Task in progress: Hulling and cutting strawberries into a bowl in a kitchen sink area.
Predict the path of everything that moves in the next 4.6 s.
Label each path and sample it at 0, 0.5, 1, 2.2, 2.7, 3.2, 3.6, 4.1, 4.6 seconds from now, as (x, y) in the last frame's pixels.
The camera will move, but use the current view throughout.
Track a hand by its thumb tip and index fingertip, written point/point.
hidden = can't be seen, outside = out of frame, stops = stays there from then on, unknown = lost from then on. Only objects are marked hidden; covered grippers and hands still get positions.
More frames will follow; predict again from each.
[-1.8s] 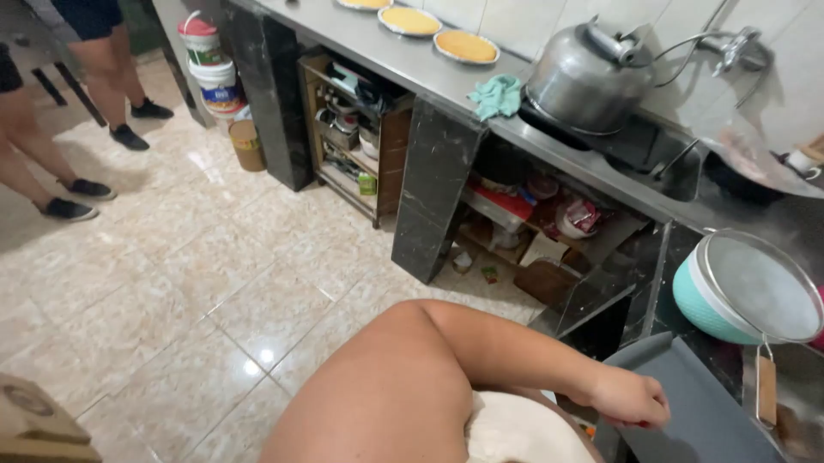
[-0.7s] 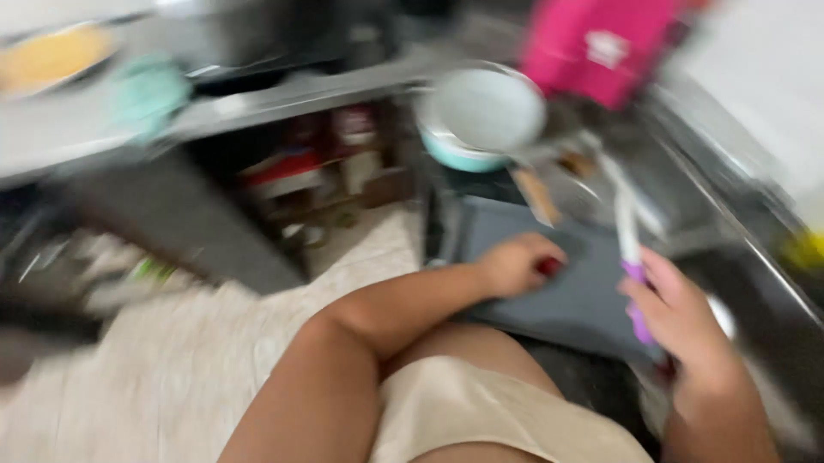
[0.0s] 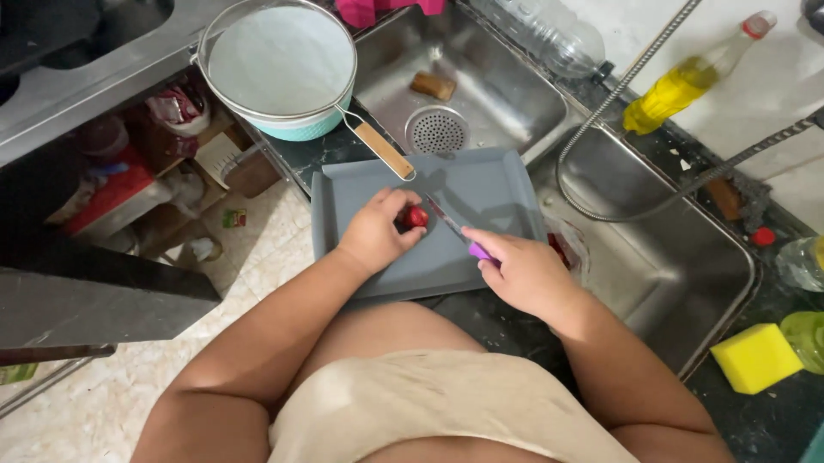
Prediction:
purple-handled knife: (463, 238) (455, 235) (452, 231) (448, 228) (441, 219) (431, 214) (448, 225) stops
right hand: (483, 261)/(467, 231) (472, 261)/(456, 231) (470, 260)/(455, 229) (468, 257)/(451, 225) (466, 255)/(447, 223) (457, 248)/(435, 216) (470, 251)/(447, 220) stops

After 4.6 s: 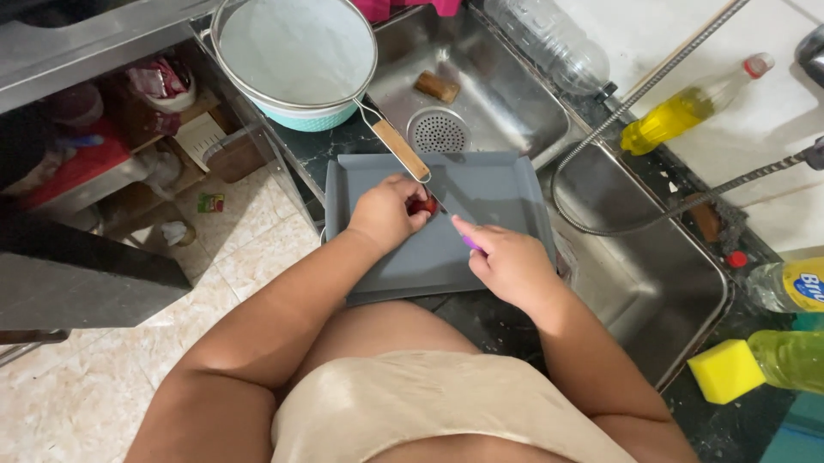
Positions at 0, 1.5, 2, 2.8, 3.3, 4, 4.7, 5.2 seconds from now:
purple-handled knife: (455, 224) (445, 226) (457, 233) (434, 231) (514, 219) (611, 317) (622, 312) (680, 363)
red strawberry: (426, 205) (426, 204) (426, 205) (425, 205) hidden hidden hidden (317, 57)
left hand: (428, 218)/(421, 201) (423, 219)/(416, 204) (421, 218)/(414, 204) (419, 219)/(413, 207) (445, 222)/(428, 190) (452, 239)/(448, 229) (291, 39)/(286, 22) (562, 198)/(563, 184)
right hand: (475, 254)/(452, 221) (465, 252)/(440, 221) (477, 260)/(453, 229) (456, 256)/(430, 225) (536, 266)/(516, 217) (598, 340)/(621, 313) (605, 336)/(633, 314) (652, 378)/(682, 365)

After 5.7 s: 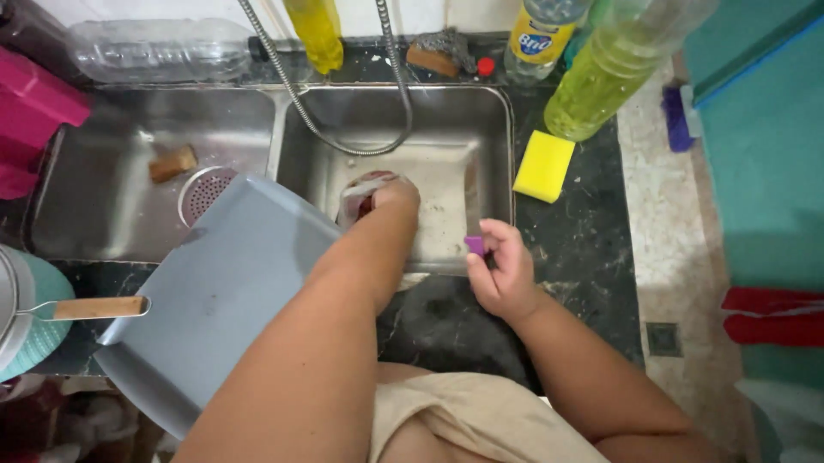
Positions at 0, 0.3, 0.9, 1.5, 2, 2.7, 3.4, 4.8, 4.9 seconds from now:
purple-handled knife: (472, 229) (469, 221) (447, 193) (383, 195) (372, 213) (363, 205) (370, 220) (224, 315) (226, 315)
red strawberry: hidden hidden (383, 207) (370, 210) (366, 224) (364, 206) (309, 222) (219, 301) (219, 302)
left hand: (407, 201)/(400, 188) (415, 199)/(402, 199) (376, 208)/(394, 184) (364, 221)/(367, 192) (367, 226)/(368, 210) (370, 211)/(363, 192) (305, 234)/(300, 199) (232, 309)/(210, 300) (231, 309)/(211, 300)
right hand: (472, 255)/(484, 223) (471, 249)/(478, 218) (447, 200)/(433, 198) (369, 232)/(401, 208) (361, 263)/(400, 226) (365, 225)/(390, 224) (375, 202)/(400, 244) (271, 325)/(232, 318) (275, 325)/(236, 317)

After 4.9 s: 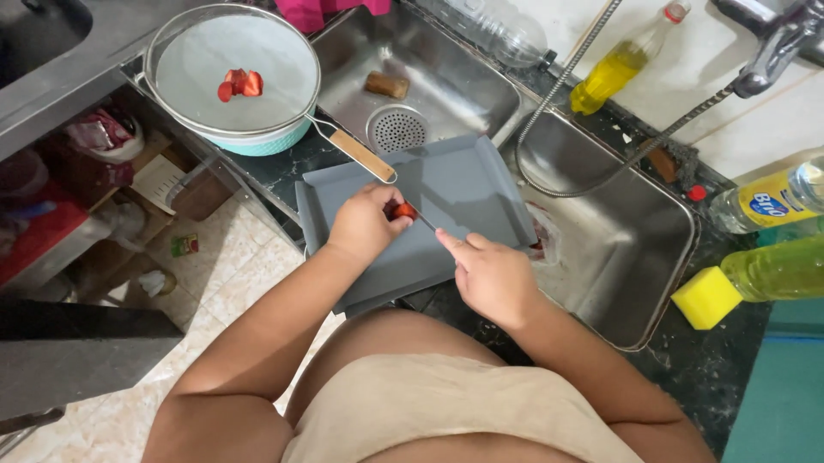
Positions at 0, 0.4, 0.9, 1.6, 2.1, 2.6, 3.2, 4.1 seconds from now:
right hand: (463, 263)/(438, 235) (456, 260)/(433, 233) (466, 267)/(440, 238) (450, 260)/(425, 234) (465, 265)/(439, 236) (443, 260)/(419, 232) (459, 265)/(433, 237) (467, 269)/(442, 241)

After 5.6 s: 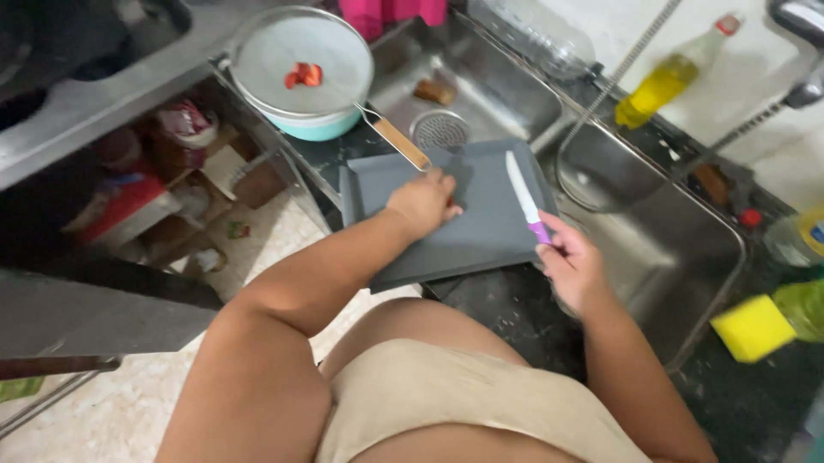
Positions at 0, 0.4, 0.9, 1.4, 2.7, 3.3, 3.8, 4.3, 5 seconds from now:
purple-handled knife: (530, 212) (612, 191) (650, 191) (668, 198) (710, 208) (693, 206) (657, 198) (655, 201) (649, 196)
clear plastic bag of strawberries: (572, 244) (572, 244) (572, 244) (572, 244) (602, 253) (588, 250) (575, 238) stops
left hand: (459, 213)/(444, 191) (460, 224)/(457, 208) (335, 67)/(338, 51) (568, 194)/(560, 191) (585, 265)/(589, 258) (587, 240)/(597, 235) (629, 198)/(643, 188) (640, 204)/(651, 188) (634, 214)/(641, 196)
right hand: (544, 246)/(543, 214) (607, 222)/(621, 186) (638, 223)/(660, 193) (651, 223)/(667, 203) (682, 224)/(704, 208) (675, 221)/(675, 211) (637, 213)/(634, 216) (628, 210)/(632, 214) (628, 211)/(632, 224)

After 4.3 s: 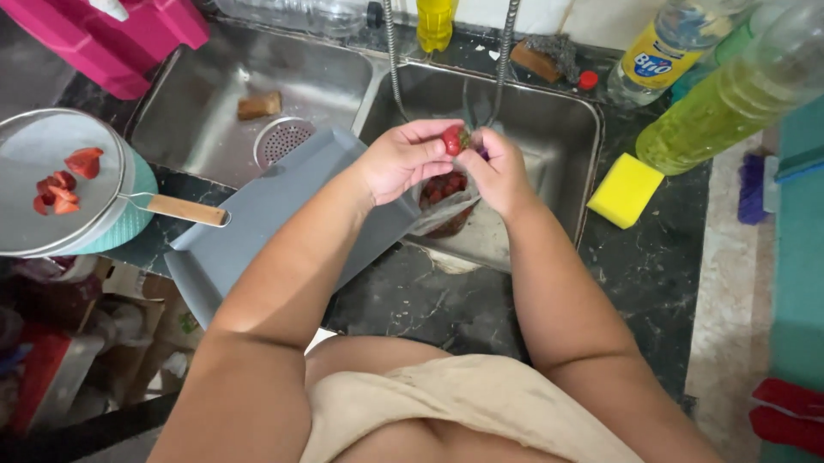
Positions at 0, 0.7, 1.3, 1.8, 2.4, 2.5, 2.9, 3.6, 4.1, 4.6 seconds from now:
purple-handled knife: (472, 131) (461, 133) (455, 130) (443, 133) (447, 160) (451, 162) (350, 237) (283, 272) stops
red strawberry: (455, 139) (451, 148) (451, 143) (441, 139) (354, 189) (336, 224) (270, 257) stops
left hand: (450, 149)/(459, 124) (454, 159)/(458, 134) (461, 155)/(458, 130) (460, 158)/(450, 130) (367, 209)/(365, 179) (346, 238)/(343, 211) (277, 272)/(267, 233) (281, 259)/(266, 251) stops
right hand: (454, 153)/(462, 154) (449, 158)/(463, 165) (448, 151)/(458, 167) (449, 150)/(457, 176) (449, 179)/(457, 187) (450, 185)/(450, 178) (375, 252)/(358, 229) (330, 286)/(294, 274) stops

